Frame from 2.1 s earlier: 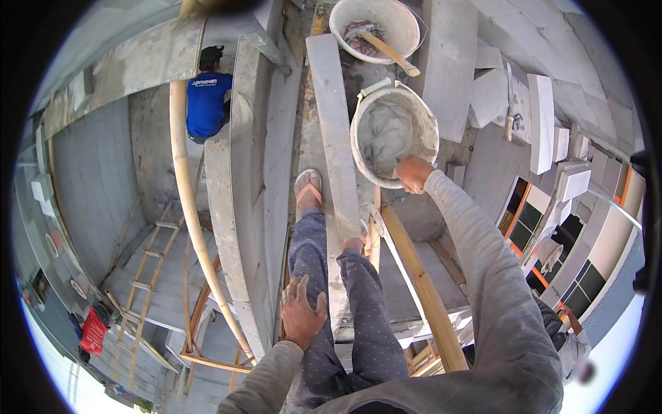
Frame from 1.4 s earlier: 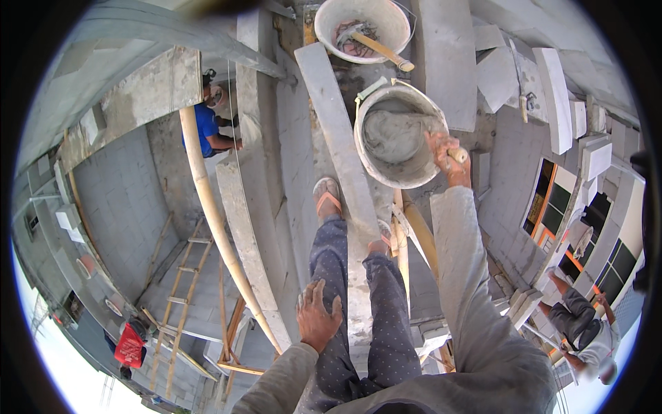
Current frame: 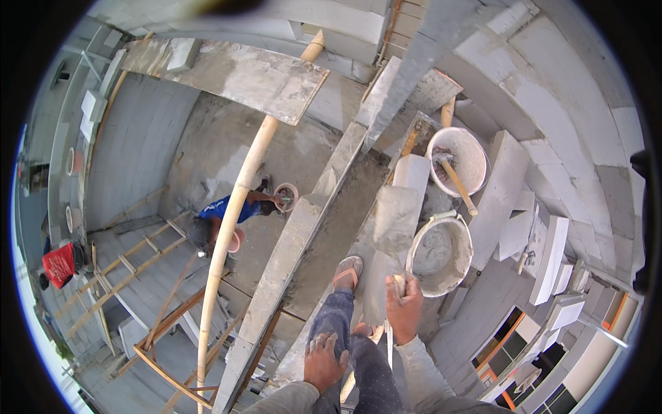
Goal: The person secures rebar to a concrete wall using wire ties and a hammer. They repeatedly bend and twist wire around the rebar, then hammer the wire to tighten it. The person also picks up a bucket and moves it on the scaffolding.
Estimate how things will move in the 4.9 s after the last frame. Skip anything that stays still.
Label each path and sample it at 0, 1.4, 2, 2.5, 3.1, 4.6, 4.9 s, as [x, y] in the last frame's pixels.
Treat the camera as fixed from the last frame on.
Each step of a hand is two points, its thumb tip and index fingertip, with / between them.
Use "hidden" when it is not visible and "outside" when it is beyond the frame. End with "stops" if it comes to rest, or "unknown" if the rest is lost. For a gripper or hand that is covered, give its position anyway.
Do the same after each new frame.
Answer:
metal mortar trowel with wooden handle: [395, 226] [360, 114] [370, 110] [351, 104] [359, 123] [441, 264] [385, 230]
left hand: [347, 354]/[334, 335] [363, 336]/[347, 324] [358, 336]/[343, 324] [357, 340]/[343, 327] [358, 342]/[343, 329] [352, 361]/[342, 348] [353, 359]/[341, 347]
right hand: [389, 280]/[399, 276] [357, 122]/[353, 126] [349, 124]/[365, 124] [338, 131]/[340, 132] [345, 142]/[349, 143] [430, 295]/[438, 292] [380, 274]/[391, 269]

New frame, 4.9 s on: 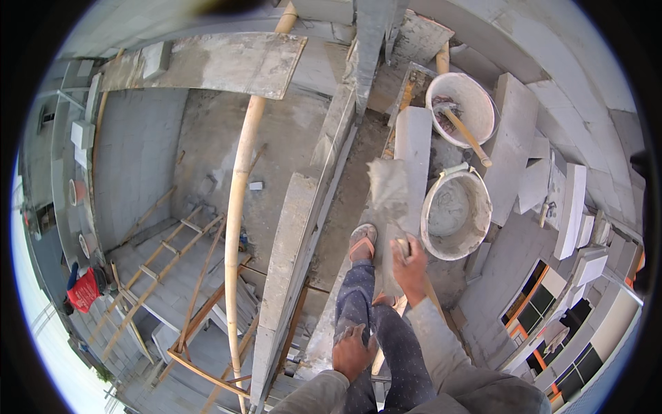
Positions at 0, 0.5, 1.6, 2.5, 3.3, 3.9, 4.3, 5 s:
metal mortar trowel with wooden handle: [390, 195] [332, 148] [343, 142] [339, 134] [339, 134] [342, 150] [352, 117] [346, 118]
right hand: [392, 243]/[404, 236] [345, 144]/[346, 150] [354, 176]/[362, 166] [374, 169]/[366, 150] [336, 144]/[326, 132] [361, 176]/[362, 165] [370, 147]/[372, 133] [349, 148]/[356, 135]

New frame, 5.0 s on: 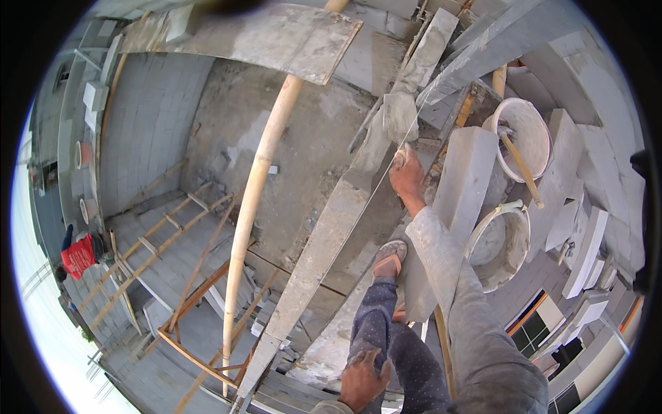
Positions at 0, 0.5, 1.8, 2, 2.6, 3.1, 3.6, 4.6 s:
metal mortar trowel with wooden handle: [400, 121] [364, 151] [411, 134] [416, 152] [389, 122] [396, 108] [481, 257] [446, 204]
right hand: [397, 156]/[407, 143] [387, 174]/[388, 171] [416, 176]/[423, 158] [413, 183]/[416, 177] [388, 164]/[399, 152] [382, 139]/[393, 132] [470, 307]/[483, 295] [437, 277]/[441, 260]

